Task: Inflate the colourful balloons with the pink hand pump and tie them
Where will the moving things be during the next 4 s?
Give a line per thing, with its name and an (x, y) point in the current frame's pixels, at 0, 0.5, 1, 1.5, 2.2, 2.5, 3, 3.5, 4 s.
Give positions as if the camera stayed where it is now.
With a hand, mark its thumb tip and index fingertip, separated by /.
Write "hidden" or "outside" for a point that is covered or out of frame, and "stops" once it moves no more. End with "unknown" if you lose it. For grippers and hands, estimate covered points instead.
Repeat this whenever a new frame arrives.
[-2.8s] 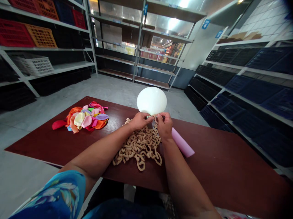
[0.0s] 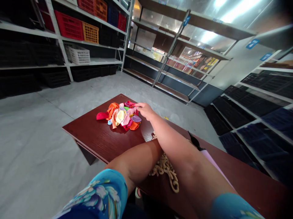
pink Happy Birthday balloon: (131, 105) (187, 126) (211, 134) (189, 134) (167, 114) (160, 113) (164, 114) (167, 118) (163, 121)
pink hand pump: (208, 158) (208, 158) (208, 158) (208, 158) (205, 152) (195, 146) (194, 145) (193, 144) (191, 144)
right hand: (136, 107)/(134, 106) (190, 122)/(191, 118) (215, 130)/(213, 134) (186, 140)/(186, 135) (199, 154)/(204, 149) (189, 145)/(191, 137) (186, 145)/(190, 139) (185, 145)/(189, 138) (183, 145)/(186, 136)

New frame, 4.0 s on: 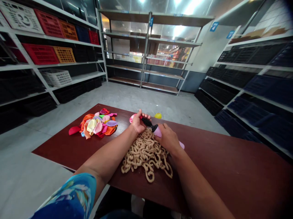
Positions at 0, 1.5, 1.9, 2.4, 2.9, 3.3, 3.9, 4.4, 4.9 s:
pink Happy Birthday balloon: (133, 119) (116, 107) (118, 106) (114, 106) (113, 104) (113, 106) (110, 104) (118, 105) (110, 105)
pink hand pump: (160, 133) (152, 127) (152, 126) (154, 128) (153, 126) (154, 127) (155, 125) (152, 125) (158, 127)
left hand: (141, 109)/(143, 115) (127, 103)/(130, 112) (128, 103)/(131, 112) (125, 103)/(128, 112) (125, 101)/(129, 111) (126, 102)/(129, 112) (124, 101)/(127, 111) (130, 103)/(133, 113) (124, 103)/(127, 111)
right hand: (157, 135)/(157, 126) (158, 134)/(163, 129) (160, 133)/(162, 130) (162, 135)/(164, 130) (162, 133)/(164, 129) (163, 134)/(164, 130) (166, 132)/(166, 126) (162, 133)/(163, 129) (169, 132)/(169, 127)

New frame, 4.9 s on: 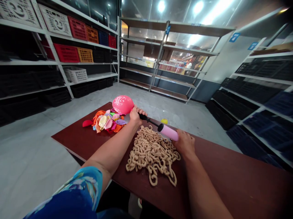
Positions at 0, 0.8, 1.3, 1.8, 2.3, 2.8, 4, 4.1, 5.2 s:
pink Happy Birthday balloon: (123, 105) (123, 103) (130, 103) (121, 102) (129, 102) (123, 102) (129, 103) (129, 103) (124, 101)
left hand: (136, 104)/(137, 112) (136, 103)/(137, 112) (142, 105)/(144, 115) (135, 103)/(136, 112) (142, 104)/(143, 115) (135, 103)/(138, 113) (143, 106)/(143, 116) (144, 106)/(144, 116) (139, 104)/(140, 114)
right hand: (177, 139)/(177, 134) (174, 139)/(175, 133) (171, 138)/(172, 134) (176, 139)/(177, 134) (170, 137)/(171, 134) (176, 140)/(176, 135) (170, 139)/(172, 135) (169, 139)/(171, 135) (173, 139)/(173, 134)

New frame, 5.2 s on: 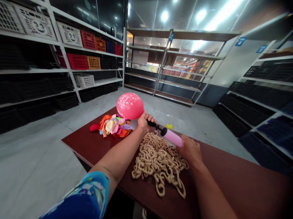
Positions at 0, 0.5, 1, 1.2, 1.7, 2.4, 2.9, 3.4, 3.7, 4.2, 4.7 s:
pink Happy Birthday balloon: (130, 106) (130, 110) (125, 109) (125, 109) (129, 108) (132, 110) (124, 109) (129, 107) (124, 109) (131, 107) (124, 108)
right hand: (180, 146)/(180, 140) (180, 146)/(181, 141) (184, 147)/(185, 142) (184, 147)/(184, 143) (178, 146)/(179, 142) (178, 145)/(179, 142) (186, 147)/(186, 143) (177, 146)/(177, 142) (184, 147)/(185, 143) (177, 146)/(178, 142) (183, 147)/(184, 143)

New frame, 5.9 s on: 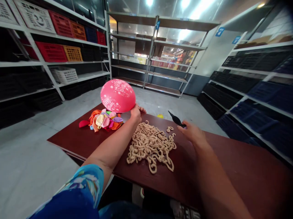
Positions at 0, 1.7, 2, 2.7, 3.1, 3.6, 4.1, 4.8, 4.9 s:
pink Happy Birthday balloon: (118, 96) (189, 113) (194, 112) (194, 112) (182, 104) (139, 94) (133, 90) (154, 101) (158, 108)
pink hand pump: (183, 126) (199, 153) stops
left hand: (136, 102)/(138, 108) (160, 128)/(156, 128) (162, 128)/(161, 128) (160, 123)/(158, 130) (158, 123)/(156, 128) (135, 107)/(136, 110) (135, 107)/(136, 110) (151, 113)/(150, 117) (152, 114)/(152, 119)

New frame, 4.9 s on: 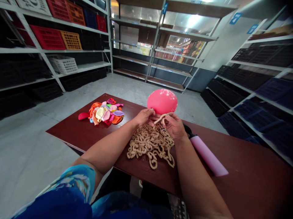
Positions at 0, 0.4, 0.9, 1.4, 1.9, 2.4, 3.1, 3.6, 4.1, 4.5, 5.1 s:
pink Happy Birthday balloon: (162, 102) (145, 87) (156, 94) (155, 94) (159, 100) (166, 102) (163, 97) (155, 97) (173, 95) (183, 109) (165, 102)
short beige rope piece: (162, 117) (162, 121) (162, 126) (175, 118) (155, 120) (158, 119) (159, 109) (147, 108) (155, 114) (158, 117) (155, 116)
left hand: (155, 109)/(154, 114) (146, 102)/(146, 108) (145, 103)/(146, 108) (148, 104)/(149, 109) (154, 109)/(155, 114) (158, 113)/(157, 118) (154, 111)/(155, 115) (151, 109)/(150, 110) (161, 115)/(159, 117) (162, 117)/(160, 119) (154, 110)/(155, 117)
right hand: (167, 116)/(167, 117) (163, 122)/(164, 118) (164, 125)/(163, 124) (182, 114)/(181, 114) (158, 119)/(155, 118) (159, 119)/(157, 118) (165, 104)/(164, 102) (155, 101)/(153, 102) unknown

